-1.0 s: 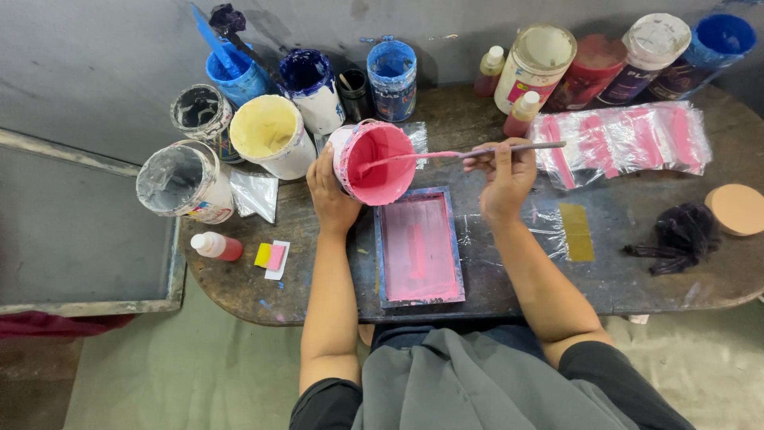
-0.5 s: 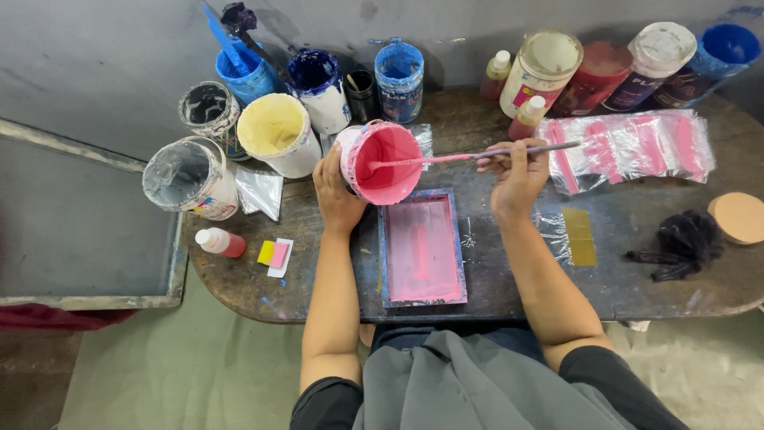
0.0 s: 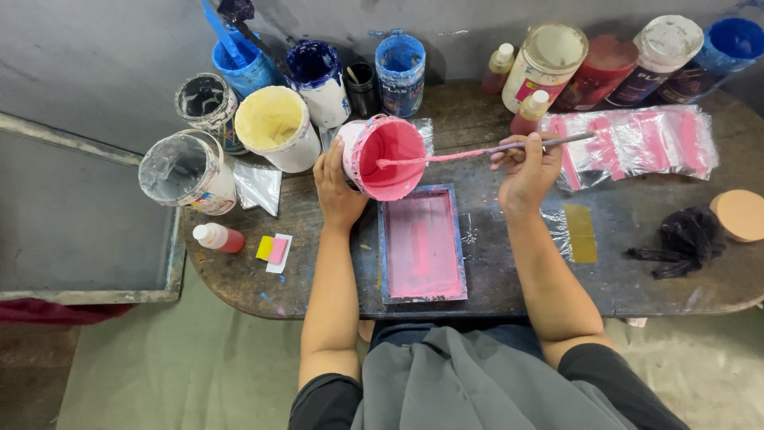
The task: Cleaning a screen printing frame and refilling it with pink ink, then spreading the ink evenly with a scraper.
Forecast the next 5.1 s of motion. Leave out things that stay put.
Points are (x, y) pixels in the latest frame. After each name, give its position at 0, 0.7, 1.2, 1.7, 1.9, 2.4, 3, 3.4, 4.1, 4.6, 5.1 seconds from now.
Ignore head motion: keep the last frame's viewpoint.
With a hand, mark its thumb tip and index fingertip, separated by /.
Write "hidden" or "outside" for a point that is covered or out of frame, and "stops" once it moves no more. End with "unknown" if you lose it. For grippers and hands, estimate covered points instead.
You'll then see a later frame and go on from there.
white tub of pink ink: (382, 158) (381, 156) (381, 156) (379, 156) (380, 156) (382, 157) (384, 158) (386, 158) (378, 147) (425, 121) (467, 106)
long pink-coated stirring stick: (487, 150) (516, 158) (490, 166) (495, 166) (500, 166) (500, 167) (514, 163) (491, 146) (448, 156) (505, 105) (528, 108)
left hand: (379, 173)/(343, 143) (378, 172)/(340, 143) (379, 172)/(341, 144) (379, 171)/(340, 144) (380, 172)/(341, 143) (381, 174)/(342, 144) (382, 176)/(344, 145) (384, 178)/(347, 145) (388, 176)/(338, 142) (436, 168)/(400, 117) (466, 148)/(439, 105)
right hand: (537, 134)/(536, 138) (566, 128)/(568, 136) (518, 133)/(522, 137) (525, 133)/(527, 139) (534, 132)/(533, 138) (532, 133)/(532, 139) (557, 129)/(556, 133) (542, 127)/(542, 133) (458, 160)/(462, 144) (451, 159)/(463, 131) (488, 143)/(501, 116)

